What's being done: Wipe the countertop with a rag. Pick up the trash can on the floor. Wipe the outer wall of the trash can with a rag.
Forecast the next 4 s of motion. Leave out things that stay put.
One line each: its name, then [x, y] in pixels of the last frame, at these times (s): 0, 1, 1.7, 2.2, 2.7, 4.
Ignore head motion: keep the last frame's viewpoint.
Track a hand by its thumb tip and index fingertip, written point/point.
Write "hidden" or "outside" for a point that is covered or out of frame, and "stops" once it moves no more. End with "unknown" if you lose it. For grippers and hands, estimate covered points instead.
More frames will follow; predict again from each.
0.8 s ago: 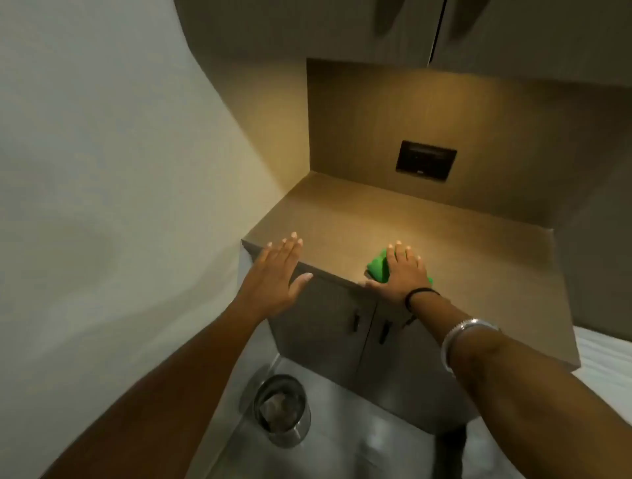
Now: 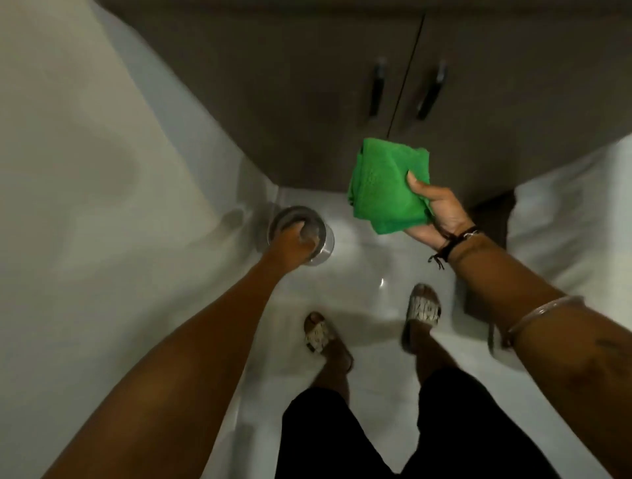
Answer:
green rag: [389, 185] [322, 228] [331, 236] [337, 237] [329, 237] [348, 253]
perforated metal trash can: [302, 235] [358, 244] [357, 257] [365, 250] [367, 255] [342, 279]
left hand: [317, 239]/[307, 228] [325, 252]/[324, 239] [338, 274]/[343, 260] [349, 264]/[350, 257] [346, 275]/[349, 264] [323, 293]/[324, 280]
right hand: [403, 181]/[386, 171] [311, 239]/[314, 221] [329, 245]/[331, 232] [332, 249]/[334, 235] [327, 245]/[323, 234] [350, 249]/[352, 254]

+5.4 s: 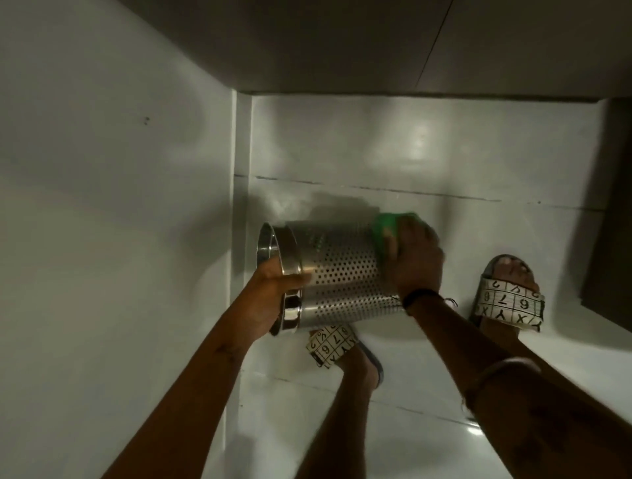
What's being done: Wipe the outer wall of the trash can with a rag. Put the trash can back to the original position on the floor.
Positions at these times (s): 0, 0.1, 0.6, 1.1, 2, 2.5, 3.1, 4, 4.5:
green rag: [390, 229] [385, 225] [366, 243] [383, 206] [327, 228] [326, 227] [370, 236] hidden hidden
perforated metal trash can: [344, 275] [344, 273] [337, 292] [376, 237] [392, 278] [381, 296] [355, 299] hidden hidden
left hand: [316, 278]/[319, 255] [321, 275]/[322, 257] [314, 285]/[311, 264] [337, 293]/[341, 264] [349, 287]/[353, 252] [363, 302]/[362, 286] [356, 312]/[360, 306] outside unknown
right hand: [388, 233]/[395, 220] [390, 225]/[395, 227] [363, 240]/[369, 239] [371, 231]/[377, 201] [327, 249]/[329, 218] [321, 234]/[324, 223] [361, 243]/[368, 240] unknown

